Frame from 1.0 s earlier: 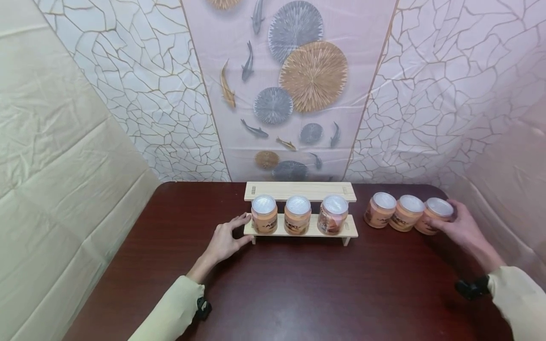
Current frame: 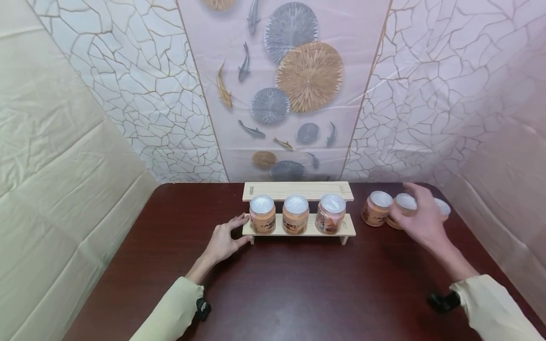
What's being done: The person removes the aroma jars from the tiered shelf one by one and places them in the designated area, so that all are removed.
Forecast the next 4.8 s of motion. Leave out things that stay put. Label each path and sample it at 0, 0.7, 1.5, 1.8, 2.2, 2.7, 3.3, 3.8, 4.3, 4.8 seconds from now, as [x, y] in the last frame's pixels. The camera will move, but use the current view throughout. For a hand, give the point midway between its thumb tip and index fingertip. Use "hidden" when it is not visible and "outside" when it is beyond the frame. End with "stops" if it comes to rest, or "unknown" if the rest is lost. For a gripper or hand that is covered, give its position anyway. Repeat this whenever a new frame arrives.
pinkish aroma jar with white lid: [330, 214] [330, 214] [331, 214] [331, 214] [332, 215] [346, 214] [365, 214] [379, 218] [386, 224] [386, 227]
right hand: [401, 196] [350, 209] [338, 210] [337, 209] [337, 209] [352, 209] [373, 209] [386, 213] [393, 219] [394, 222]

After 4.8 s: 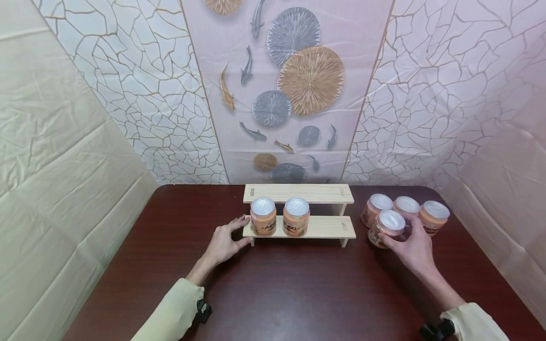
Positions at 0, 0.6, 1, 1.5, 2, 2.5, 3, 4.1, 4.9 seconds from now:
right hand: [394, 224] [392, 227] [392, 227] [393, 224] [354, 220] [321, 222] [309, 216] [301, 213] [302, 213]

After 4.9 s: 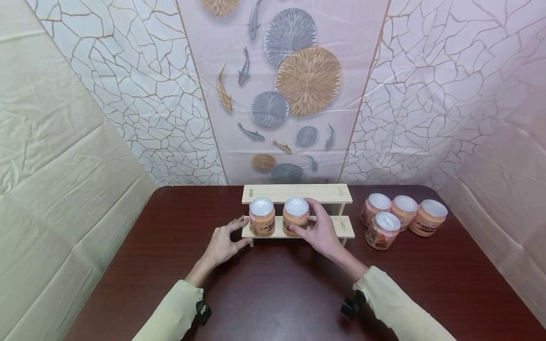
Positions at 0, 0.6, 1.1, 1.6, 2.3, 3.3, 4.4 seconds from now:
orange aroma jar with white lid: [296, 217] [302, 214] [308, 213] [317, 211] [340, 204] [375, 200] [414, 200]
right hand: [300, 213] [307, 210] [315, 208] [325, 206] [348, 200] [383, 195] [424, 196]

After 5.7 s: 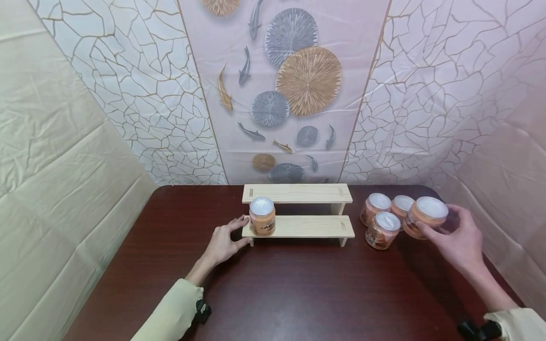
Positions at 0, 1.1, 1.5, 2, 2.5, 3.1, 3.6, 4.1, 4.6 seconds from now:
orange aroma jar with white lid: [425, 218] [418, 230] [415, 231] stops
right hand: [436, 215] [427, 227] [424, 229] [421, 231] [420, 231] [420, 230] [425, 220] [379, 217] [338, 221]

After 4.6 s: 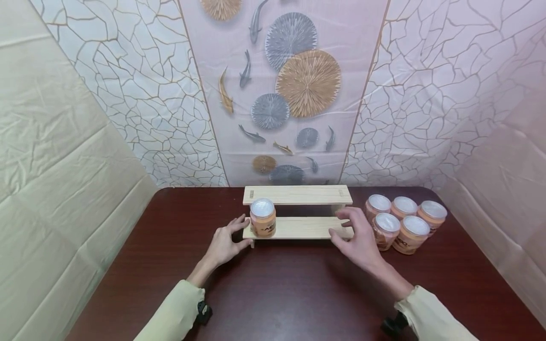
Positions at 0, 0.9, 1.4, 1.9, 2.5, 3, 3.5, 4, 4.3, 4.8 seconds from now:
orange aroma jar with white lid: [263, 218] [263, 218] [263, 218] [263, 218] [263, 218] [267, 217] [275, 217] [284, 215] [290, 212] [301, 210]
right hand: [338, 221] [281, 219] [270, 215] [267, 214] [267, 214] [271, 214] [279, 213] [288, 211] [294, 208] [306, 206]

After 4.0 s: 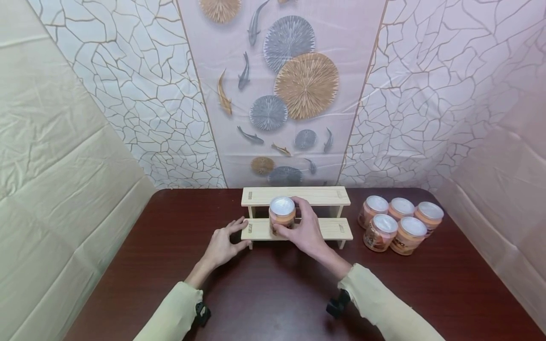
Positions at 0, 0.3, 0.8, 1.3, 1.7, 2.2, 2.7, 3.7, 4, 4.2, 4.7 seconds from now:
orange aroma jar with white lid: [282, 216] [288, 213] [299, 211] [311, 209] [324, 208] [339, 205] [359, 200] [398, 197] [409, 198] [417, 199] [433, 203]
right hand: [286, 212] [293, 209] [304, 207] [318, 205] [331, 203] [347, 200] [366, 195] [406, 192] [417, 192] [425, 194] [441, 197]

